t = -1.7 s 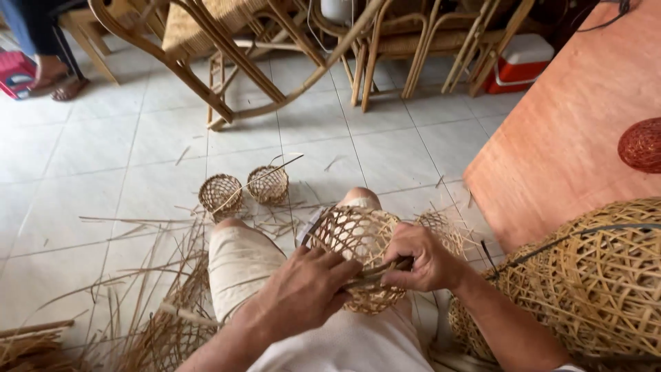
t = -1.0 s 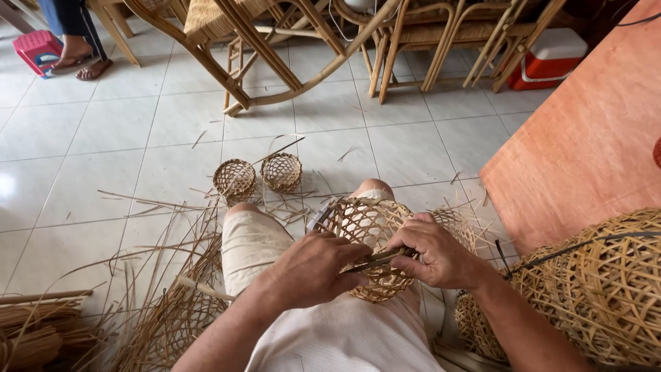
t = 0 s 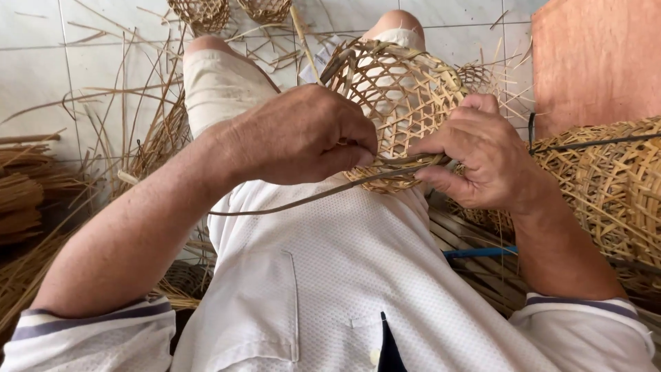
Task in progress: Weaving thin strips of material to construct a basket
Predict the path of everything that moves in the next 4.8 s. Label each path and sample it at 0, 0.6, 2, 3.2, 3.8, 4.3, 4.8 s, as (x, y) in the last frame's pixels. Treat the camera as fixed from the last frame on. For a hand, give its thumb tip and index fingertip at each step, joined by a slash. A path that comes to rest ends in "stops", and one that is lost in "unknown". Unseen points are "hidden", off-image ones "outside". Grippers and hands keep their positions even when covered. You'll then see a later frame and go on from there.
open-weave basket with loose rim strips: (396, 112) (404, 110) (412, 110) (417, 106) stops
left hand: (363, 157)/(366, 159) (368, 139)/(369, 143) (393, 160)/(408, 144) (369, 142)/(374, 128) (374, 150)/(378, 139) (378, 143)/(376, 136) (380, 159)/(383, 139)
right hand: (414, 176)/(417, 157) (423, 185)/(426, 168) (426, 176)/(414, 153) (438, 172)/(424, 153) (441, 177)/(429, 155) stops

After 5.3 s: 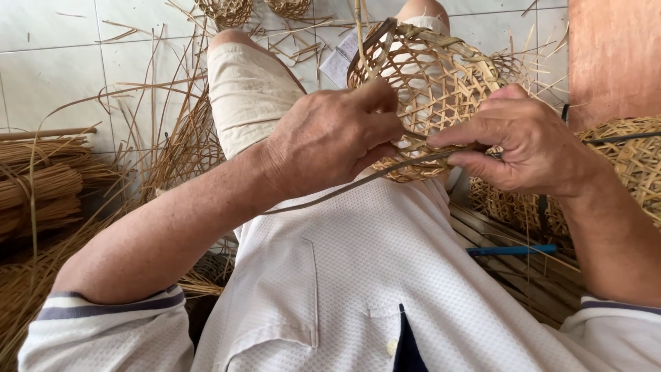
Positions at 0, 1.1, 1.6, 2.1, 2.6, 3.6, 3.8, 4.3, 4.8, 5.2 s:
open-weave basket with loose rim strips: (426, 98) (416, 99) (417, 101) (414, 100) (415, 102) (419, 107) (419, 110) (420, 118) (412, 97) (411, 99)
left hand: (392, 151)/(387, 138) (398, 159)/(413, 136) (398, 172)/(423, 138) (399, 154)/(405, 144) (398, 156)/(407, 132) (396, 145)/(398, 141) (393, 149)/(398, 138) (434, 156)/(424, 155) (423, 147)/(427, 123) (425, 157)/(422, 139)
right hand: (451, 168)/(438, 150) (443, 165)/(429, 148) (444, 165)/(429, 148) (440, 165)/(426, 147) (443, 163)/(427, 142) (443, 158)/(427, 143) (443, 158)/(426, 143) (456, 164)/(440, 152) (442, 155)/(429, 138) (444, 159)/(428, 133)

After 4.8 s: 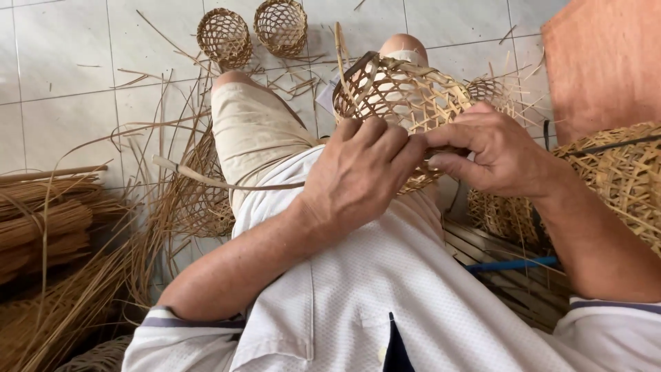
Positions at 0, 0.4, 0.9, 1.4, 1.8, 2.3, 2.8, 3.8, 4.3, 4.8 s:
open-weave basket with loose rim strips: (403, 116) (403, 118) (422, 128) (438, 136) (405, 125) (403, 127) (405, 132) (396, 131) (397, 135) (394, 139)
left hand: (416, 159)/(418, 137) (418, 169)/(415, 153) (436, 167)/(447, 140) (433, 166)/(438, 160) (401, 159)/(410, 148) (396, 165)/(398, 145) (398, 170)/(388, 156) (405, 172)/(400, 143) (409, 167)/(403, 155) (403, 163)/(398, 155)
right hand: (434, 167)/(421, 152) (437, 171)/(421, 148) (464, 168)/(448, 146) (464, 161)/(448, 141) (449, 161)/(435, 130) (426, 173)/(408, 157) (422, 173)/(407, 163) (411, 155)/(416, 152) (418, 162)/(414, 149) (459, 126)/(423, 121)

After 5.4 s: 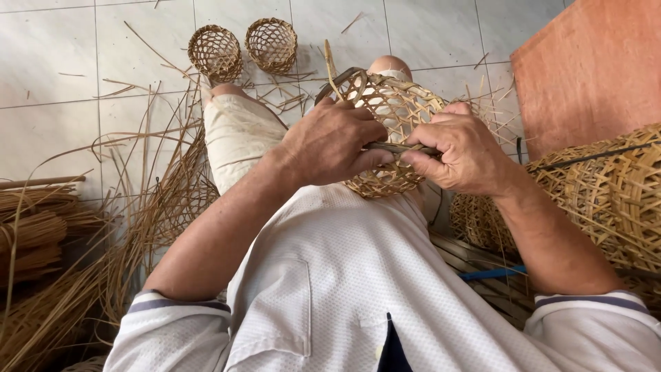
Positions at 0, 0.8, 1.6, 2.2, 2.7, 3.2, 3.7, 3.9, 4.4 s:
open-weave basket with loose rim strips: (385, 132) (384, 135) (389, 134) (389, 131) (396, 136) (393, 144) (390, 143) stops
left hand: (396, 158)/(373, 144) (361, 99)/(359, 93) (349, 99)/(344, 94) (352, 102)/(349, 93) (385, 115)/(378, 99) (380, 156)/(370, 147) (372, 157)/(372, 149) (369, 159)/(372, 150) (369, 150)/(364, 145)
right hand: (402, 154)/(413, 156) (402, 160)/(410, 155) (444, 143)/(421, 130) (429, 160)/(421, 148) (395, 158)/(404, 141) (397, 158)/(398, 148) (391, 159)/(396, 152) (389, 163)/(395, 157) (385, 166)/(392, 163)

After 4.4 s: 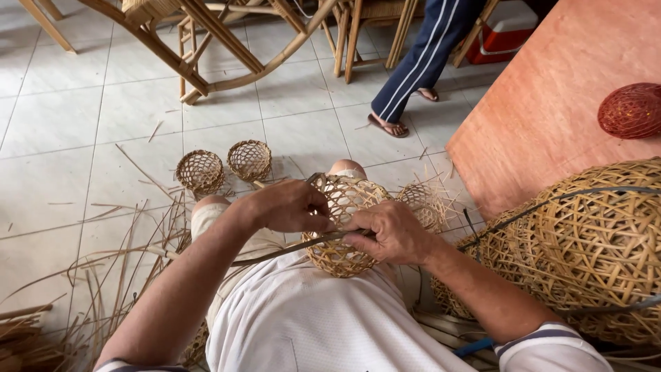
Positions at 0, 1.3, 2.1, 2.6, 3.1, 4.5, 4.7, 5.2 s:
open-weave basket with loose rim strips: (346, 223) (352, 222) (360, 225) (367, 224) (371, 222) (343, 211) stops
left hand: (330, 228)/(327, 224) (344, 236)/(342, 238) unknown
right hand: (345, 239)/(351, 236) (365, 235)/(357, 210) (371, 235)/(367, 224) (387, 233)/(383, 220) (391, 222)/(384, 210) (349, 224)/(348, 220) stops

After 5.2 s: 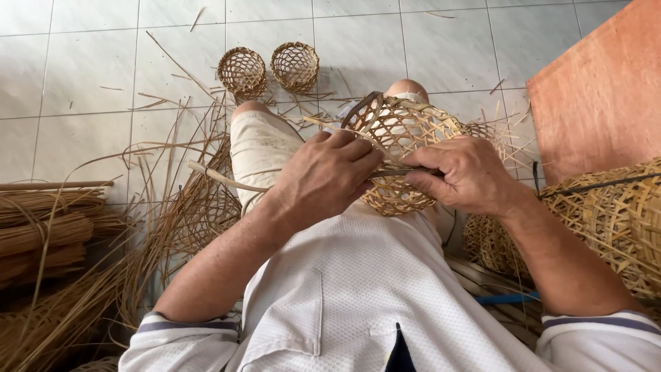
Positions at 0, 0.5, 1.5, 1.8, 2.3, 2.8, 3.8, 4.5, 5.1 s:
open-weave basket with loose rim strips: (403, 152) (401, 153) (392, 170) (397, 170) (400, 177) (399, 183) (399, 182) (397, 182) (380, 169)
left hand: (375, 183)/(374, 161) (373, 176)/(378, 159) (402, 156)/(383, 148) (400, 155)/(388, 144) (406, 170)/(398, 151) (406, 175)/(392, 155) (408, 174)/(395, 155) (408, 175)/(394, 157) (395, 163)/(382, 143)
right hand: (408, 173)/(406, 166) (409, 172)/(407, 168) (412, 177)/(405, 170) (424, 174)/(413, 157) (437, 168)/(427, 158) (436, 168)/(430, 161) (429, 165)/(430, 155) (432, 164)/(431, 156) (403, 178)/(408, 122)

